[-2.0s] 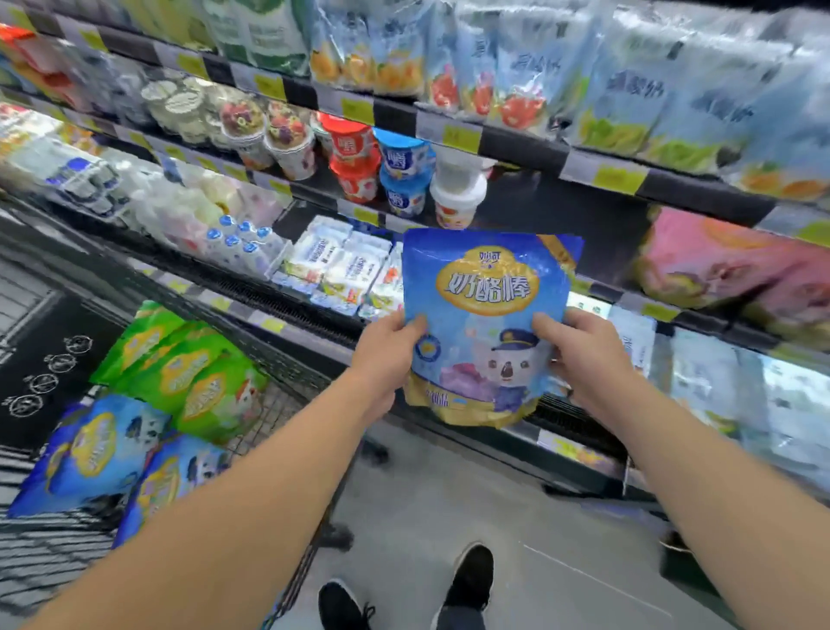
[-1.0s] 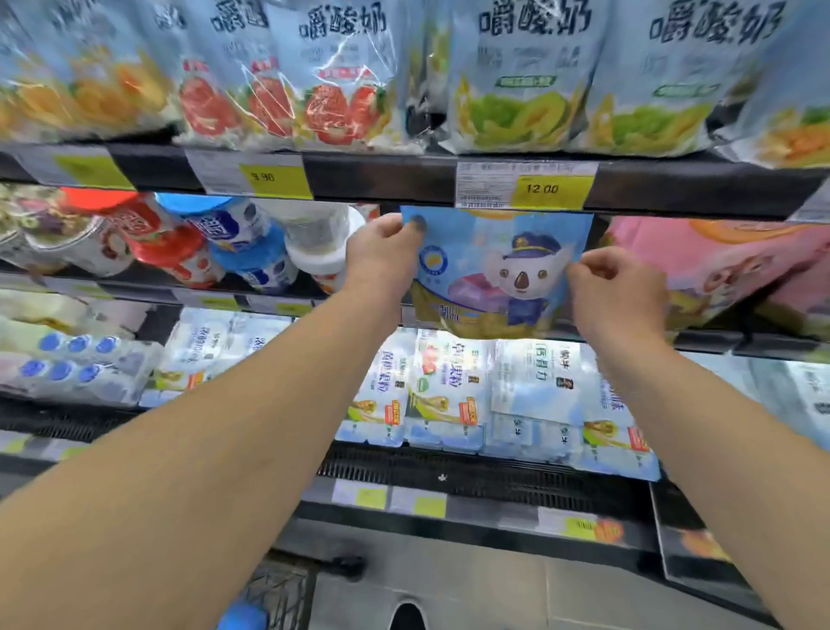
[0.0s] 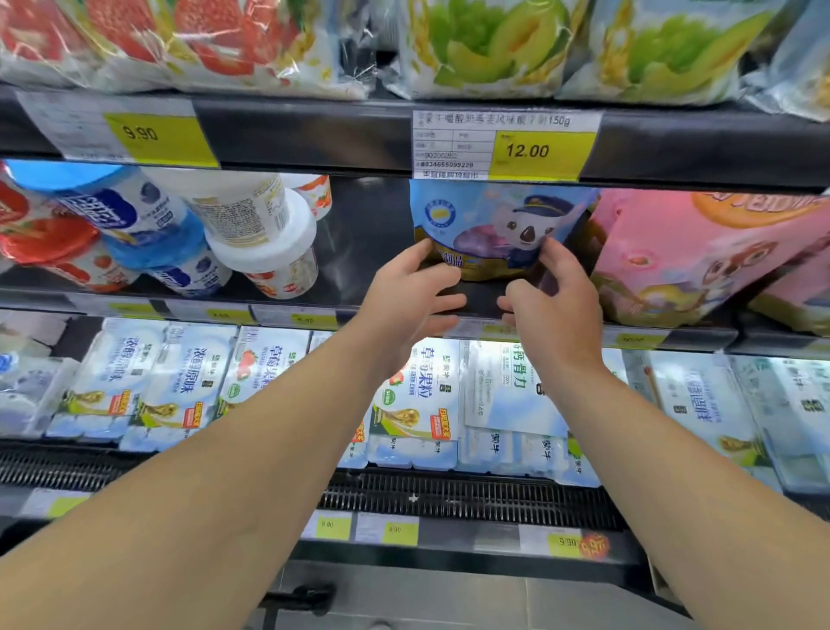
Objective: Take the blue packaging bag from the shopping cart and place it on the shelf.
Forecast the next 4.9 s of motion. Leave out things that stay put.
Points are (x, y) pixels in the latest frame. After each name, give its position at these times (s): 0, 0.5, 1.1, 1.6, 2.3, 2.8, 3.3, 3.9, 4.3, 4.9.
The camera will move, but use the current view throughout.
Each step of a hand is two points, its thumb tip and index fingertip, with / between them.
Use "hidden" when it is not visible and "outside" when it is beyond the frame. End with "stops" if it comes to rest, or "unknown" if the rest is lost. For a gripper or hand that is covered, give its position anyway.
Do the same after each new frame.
blue koala cheese-stick pouch: outside outside outside outside outside outside outside (454, 401) (498, 292) (506, 243)
left hand: (459, 270)/(456, 236) (426, 306)/(414, 283) (114, 612)/(111, 555) outside outside outside outside (355, 478)/(382, 498) (424, 332)/(443, 354) (429, 225)/(434, 257)
right hand: (511, 285)/(528, 231) (501, 312)/(508, 265) (195, 612)/(172, 537) outside outside outside outside (558, 445)/(564, 480) (601, 330)/(600, 343) (579, 266)/(581, 247)

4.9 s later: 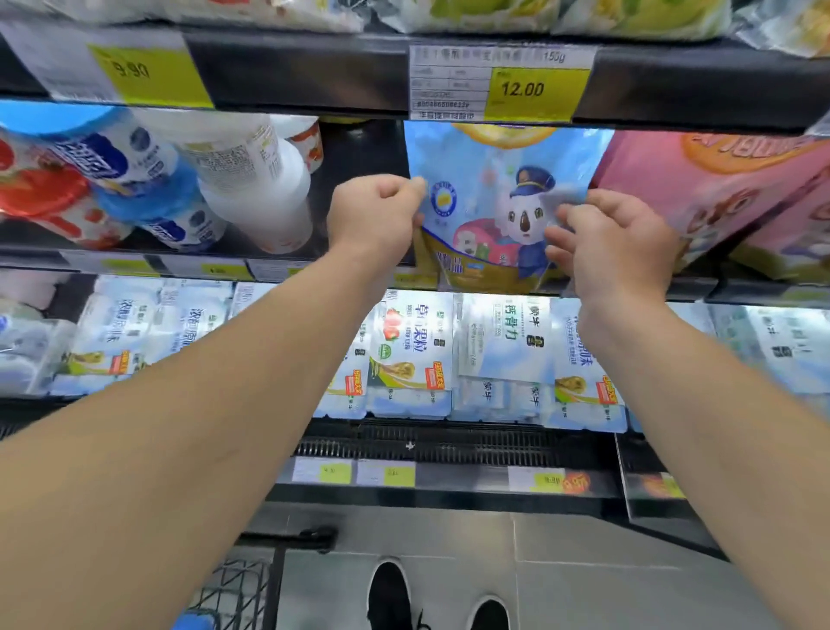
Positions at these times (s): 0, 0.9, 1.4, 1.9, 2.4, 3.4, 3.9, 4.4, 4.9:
blue koala cheese-stick pouch: (499, 195) (511, 181) (510, 174) stops
left hand: (423, 175)/(428, 208) (435, 245)/(439, 214) (446, 258)/(436, 222) (404, 495)/(377, 434) outside outside outside outside outside
right hand: (570, 215)/(572, 196) (520, 268)/(538, 229) (505, 271)/(523, 227) (467, 484)/(456, 419) outside outside outside outside outside

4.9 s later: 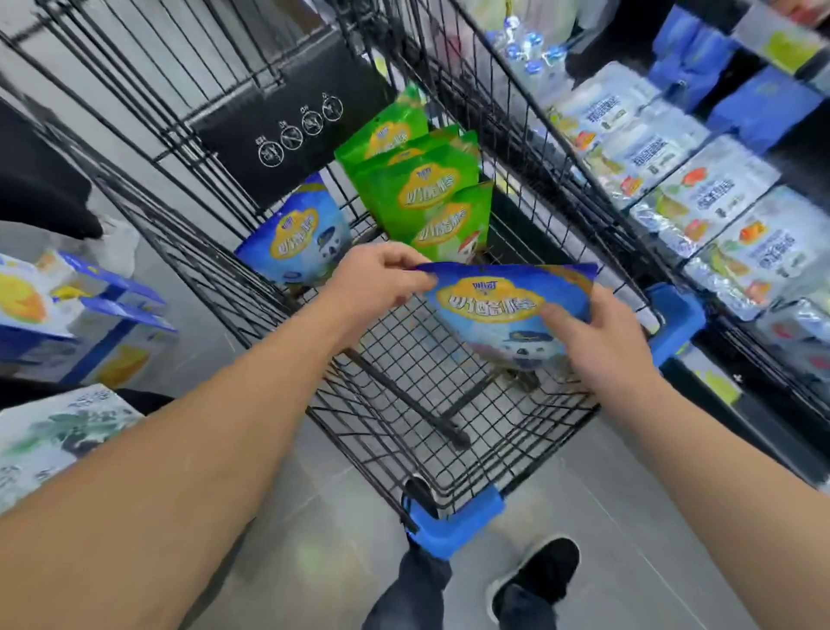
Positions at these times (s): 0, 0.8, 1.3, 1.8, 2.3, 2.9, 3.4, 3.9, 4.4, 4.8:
blue koala cheese-stick pouch: (506, 314) outside outside outside outside outside outside stops
left hand: (441, 282)/(438, 279) outside outside outside outside outside outside (788, 208)/(789, 173) (436, 243)/(436, 212) (311, 225)/(304, 201)
right hand: (539, 300)/(534, 293) outside outside outside outside outside outside outside (531, 251)/(525, 204) (374, 236)/(374, 205)

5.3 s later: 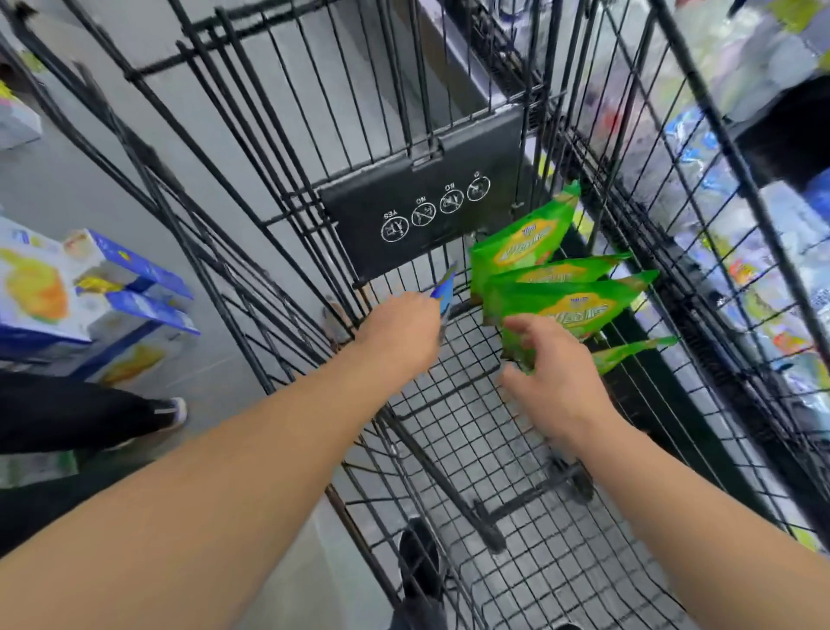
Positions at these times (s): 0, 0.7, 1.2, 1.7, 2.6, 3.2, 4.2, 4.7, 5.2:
blue koala cheese-stick pouch: (441, 294) (437, 352) (525, 308) (694, 332) outside outside outside outside outside
left hand: (427, 334)/(424, 324) (385, 317)/(418, 319) (476, 310)/(469, 299) (652, 352)/(677, 358) outside outside outside outside outside
right hand: (503, 365)/(505, 319) (456, 341)/(445, 320) (598, 286)/(543, 278) outside/(790, 403) outside outside outside outside outside

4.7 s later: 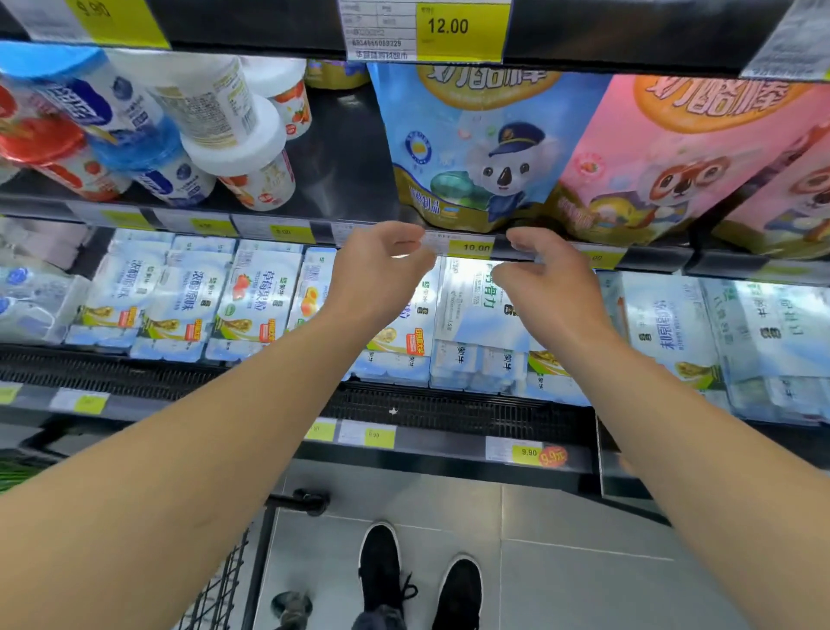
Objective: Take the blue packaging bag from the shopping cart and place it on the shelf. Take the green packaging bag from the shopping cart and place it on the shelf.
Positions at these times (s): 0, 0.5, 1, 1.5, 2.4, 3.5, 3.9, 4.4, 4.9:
green koala cheese-stick pouch: outside outside outside outside outside (77, 445) (365, 324) (467, 210) (478, 165)
left hand: (430, 248)/(423, 228) (289, 424)/(282, 384) outside outside outside outside (267, 389)/(282, 407) (398, 234)/(414, 250) (392, 165)/(395, 197)
right hand: (497, 263)/(504, 224) (344, 413)/(339, 366) outside outside outside (67, 497)/(73, 534) (416, 355)/(438, 400) (558, 217)/(568, 274) (552, 192)/(541, 213)

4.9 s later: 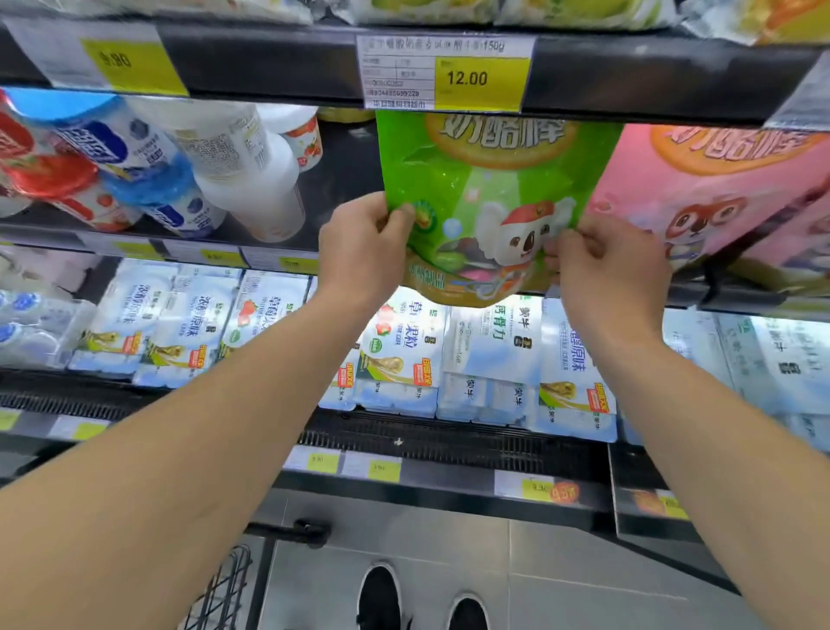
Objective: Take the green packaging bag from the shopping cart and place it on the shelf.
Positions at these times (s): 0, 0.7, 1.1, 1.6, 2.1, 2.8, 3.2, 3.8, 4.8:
green koala cheese-stick pouch: (490, 197) (488, 189) (501, 186) (495, 185) (497, 177) (499, 171) (499, 171) hidden hidden
left hand: (406, 201)/(409, 232) (393, 177)/(393, 210) (402, 181)/(405, 215) (430, 283)/(436, 251) (447, 302)/(460, 252) (426, 334)/(415, 285) (290, 511)/(282, 459) outside outside
right hand: (568, 230)/(556, 249) (553, 244)/(567, 202) (499, 314)/(494, 260) (498, 331)/(508, 261) (493, 319)/(501, 251) (491, 348)/(491, 288) (384, 496)/(369, 422) outside outside

